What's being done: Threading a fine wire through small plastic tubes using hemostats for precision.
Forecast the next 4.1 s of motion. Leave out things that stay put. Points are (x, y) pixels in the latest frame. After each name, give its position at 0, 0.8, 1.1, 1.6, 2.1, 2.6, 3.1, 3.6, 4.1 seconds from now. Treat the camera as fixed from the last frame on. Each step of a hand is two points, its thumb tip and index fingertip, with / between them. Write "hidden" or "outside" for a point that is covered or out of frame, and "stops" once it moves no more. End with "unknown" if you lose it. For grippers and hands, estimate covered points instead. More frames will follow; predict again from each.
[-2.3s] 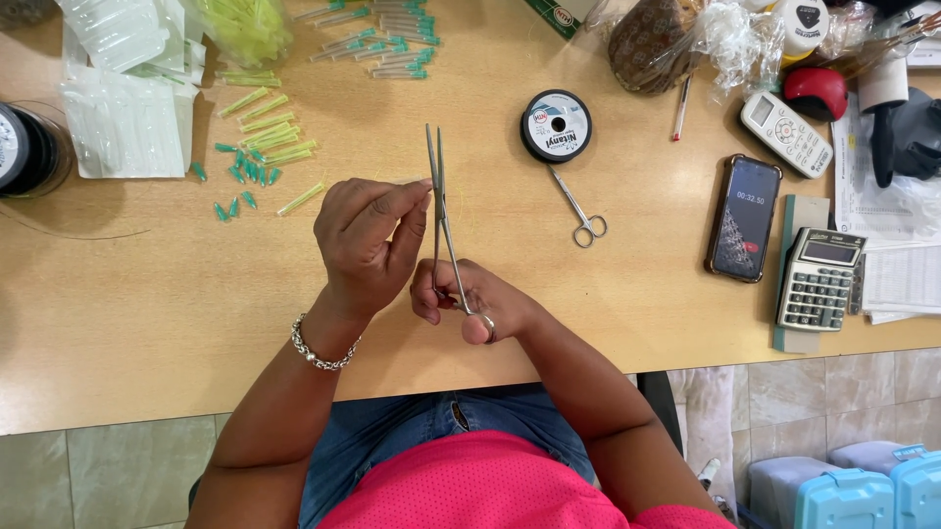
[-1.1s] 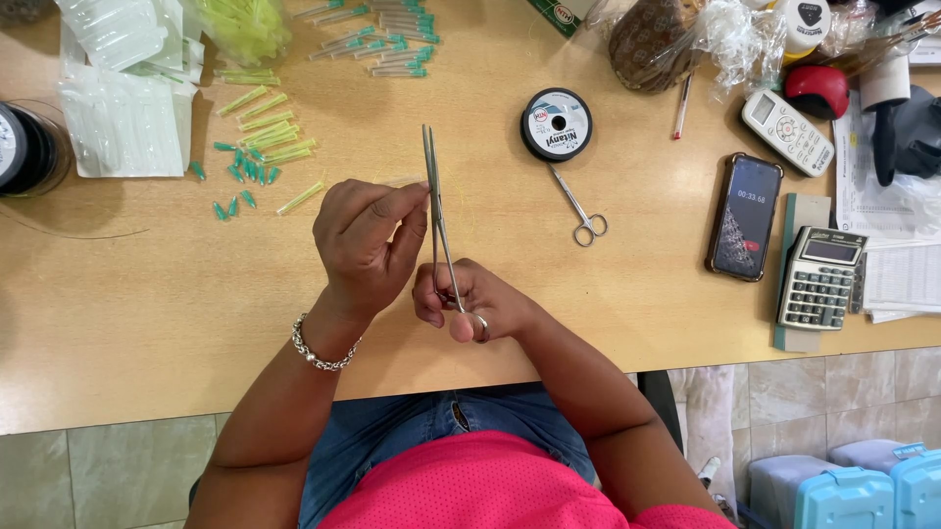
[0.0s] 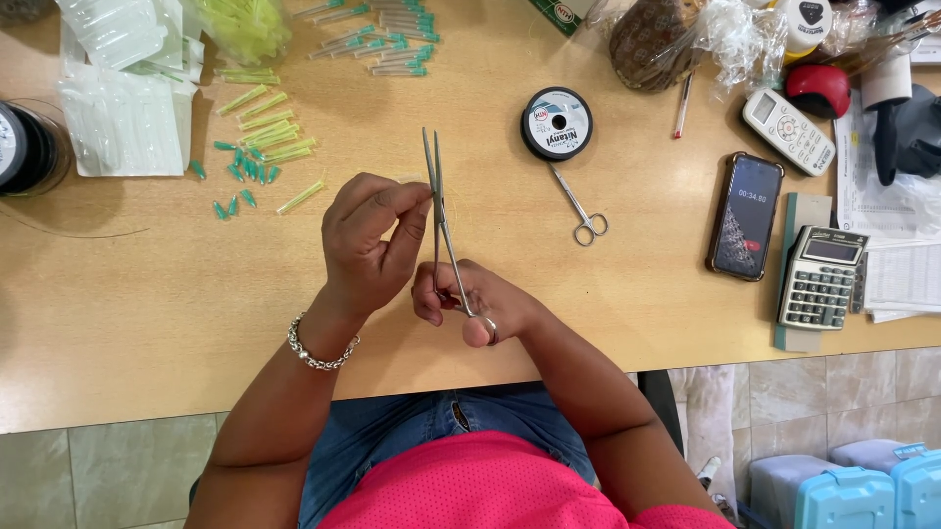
long steel hemostat: (441, 223) (439, 225) (440, 223) (553, 229) (572, 221) (583, 210) stops
left hand: (421, 194)/(429, 191) (421, 201)/(426, 199) (425, 200)/(424, 192) (403, 178)/(405, 171) (407, 176)/(409, 168) (424, 183)/(422, 174) (428, 188)/(426, 180) (433, 193)/(429, 184) (436, 195)/(432, 189)
right hand: (480, 350)/(429, 317) (482, 350)/(448, 319) (484, 349)/(450, 319) (435, 297)/(465, 264) (433, 196)/(473, 210) (446, 201)/(485, 209) stops

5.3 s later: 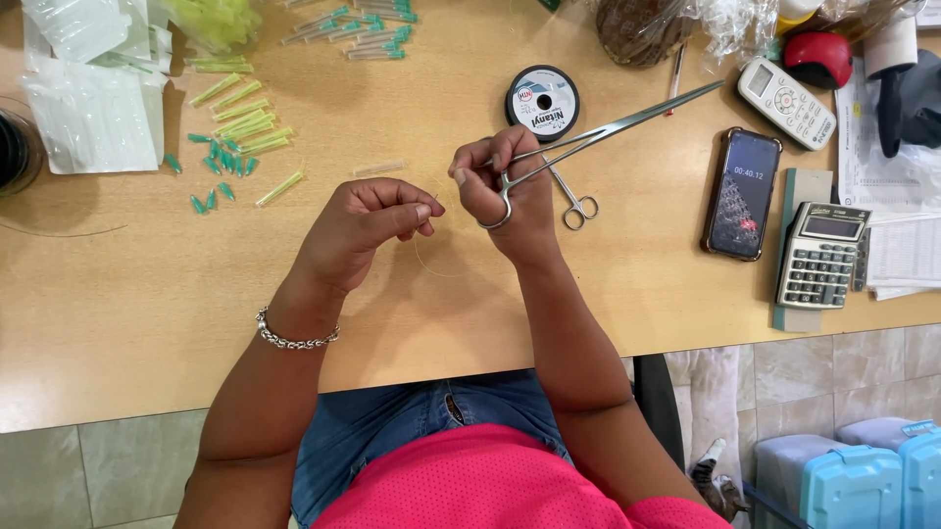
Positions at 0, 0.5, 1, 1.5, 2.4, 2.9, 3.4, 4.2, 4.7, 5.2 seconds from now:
long steel hemostat: (594, 137) (596, 137) (569, 125) (629, 130) (560, 122) (632, 125) (775, 158) (578, 140) (568, 135) (448, 184)
fine yellowish wire: (419, 259) (436, 261) (428, 258) (427, 256) (417, 265) (449, 283) hidden hidden (436, 262) (441, 260)
left hand: (428, 211)/(436, 203) (434, 214)/(441, 207) (430, 210)/(438, 203) (425, 204)/(433, 196) (436, 203)/(434, 198) (437, 213)/(435, 206) (379, 179)/(377, 177) (424, 196)/(422, 190) (436, 211)/(436, 200) (374, 164)/(367, 151)
right hand: (458, 170)/(498, 159) (459, 167)/(502, 157) (439, 182)/(484, 162) (484, 148)/(535, 139) (429, 188)/(470, 179) (479, 152)/(531, 148) (622, 119)/(668, 143) (434, 177)/(483, 165) (430, 188)/(472, 174) (428, 350)/(408, 278)

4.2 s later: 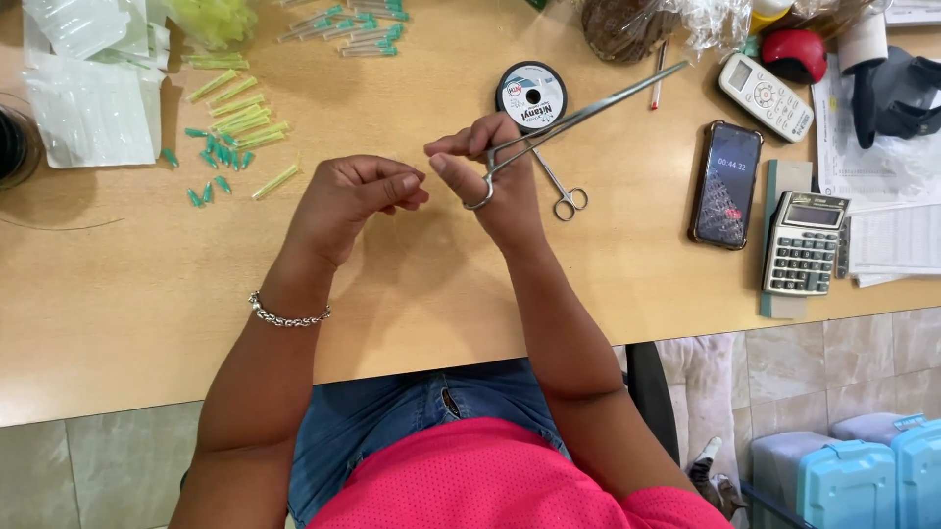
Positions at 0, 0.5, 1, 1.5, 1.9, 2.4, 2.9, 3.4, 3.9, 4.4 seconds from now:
long steel hemostat: (568, 123) (558, 119) (444, 166) (392, 177) (396, 179) (393, 177) (389, 175) stops
fine yellowish wire: hidden (432, 246) (437, 242) (443, 237) (448, 233) (450, 231) (429, 206) (446, 173) (447, 198) (451, 186)
left hand: (420, 182)/(418, 178) (432, 196)/(432, 186) (372, 148)/(365, 135) (359, 143)/(356, 129) (367, 148)/(371, 140) (361, 148)/(371, 143) (351, 139)/(361, 147) (365, 148)/(359, 144) stops
right hand: (430, 161)/(477, 150) (426, 172)/(467, 159) (426, 324)/(406, 260) (443, 314)/(386, 283) (465, 302)/(397, 282) (478, 288)/(403, 281) (477, 275)/(415, 278) (491, 258)/(418, 278) stops

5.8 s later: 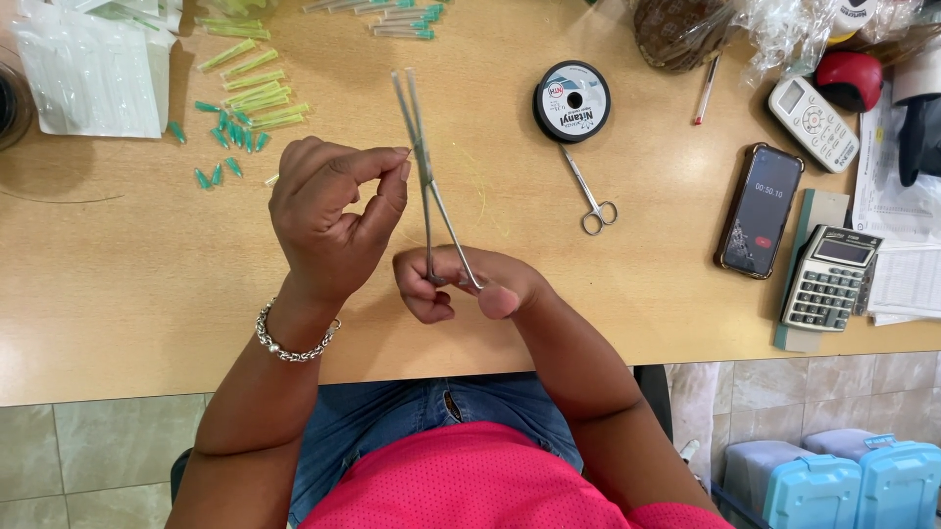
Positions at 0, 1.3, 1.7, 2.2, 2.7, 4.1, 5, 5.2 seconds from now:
long steel hemostat: (428, 182) (641, 155) (732, 137) (446, 176) (428, 184) stops
fine yellowish wire: (482, 206) (451, 255) (645, 182) (364, 64) hidden (341, 146) (342, 163) (343, 164)
left hand: (401, 154)/(399, 154) (450, 203)/(449, 194) (371, 133)/(376, 125) (404, 153)/(398, 150) (416, 160)/(408, 158) (405, 155)/(403, 156) stops
right hand: (525, 307)/(431, 298) (493, 158)/(539, 159) (639, 129)/(629, 135) (501, 328)/(425, 287) (494, 329)/(418, 298) (473, 322)/(421, 302) stops

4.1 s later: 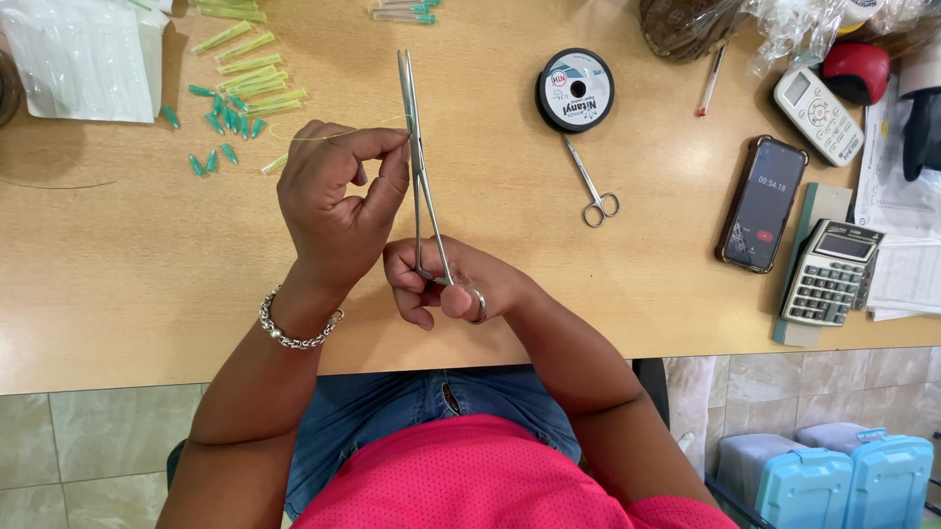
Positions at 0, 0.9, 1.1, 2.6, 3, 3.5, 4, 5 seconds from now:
long steel hemostat: (419, 173) (421, 173) (421, 174) (655, 143) (749, 163) (609, 123) (629, 122) (667, 145)
fine yellowish wire: (335, 129) (337, 147) (337, 148) (454, 302) (498, 205) (459, 275) (458, 264) (484, 278)
left hand: (401, 140)/(399, 140) (403, 138)/(404, 141) (403, 138)/(403, 141) (455, 199)/(457, 193) (455, 216)/(460, 210) (453, 196)/(455, 197) (459, 210)/(460, 208) (461, 210)/(467, 204)
right hand: (469, 311)/(417, 291) (477, 311)/(418, 290) (473, 309)/(420, 289) (491, 153)/(543, 153) (627, 110)/(659, 140) (459, 183)/(505, 168) (473, 172)/(525, 166) (512, 140)/(564, 155)

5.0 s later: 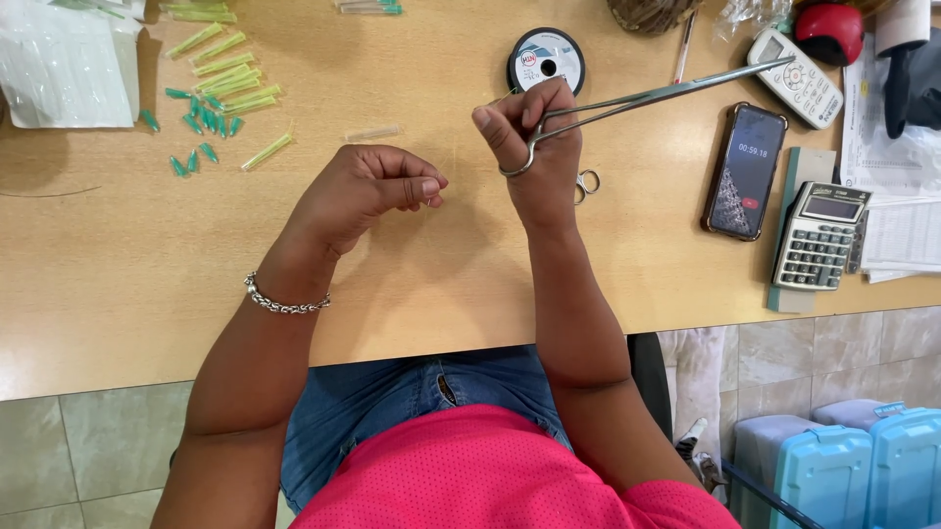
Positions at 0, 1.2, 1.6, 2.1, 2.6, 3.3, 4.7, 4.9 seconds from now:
long steel hemostat: (629, 103) (576, 86) (606, 95) (591, 81) (604, 84) (588, 83) (600, 85) (599, 86)
fine yellowish wire: (463, 253) (438, 243) (470, 256) (445, 258) (439, 242) (439, 241) (458, 238) (457, 238)
right hand: (478, 111)/(531, 123) (439, 146)/(483, 137) (459, 127)/(506, 127) (463, 132)/(505, 124) (457, 127)/(505, 123) (451, 137)/(498, 126) (460, 127)/(508, 125) (462, 125)/(510, 124)

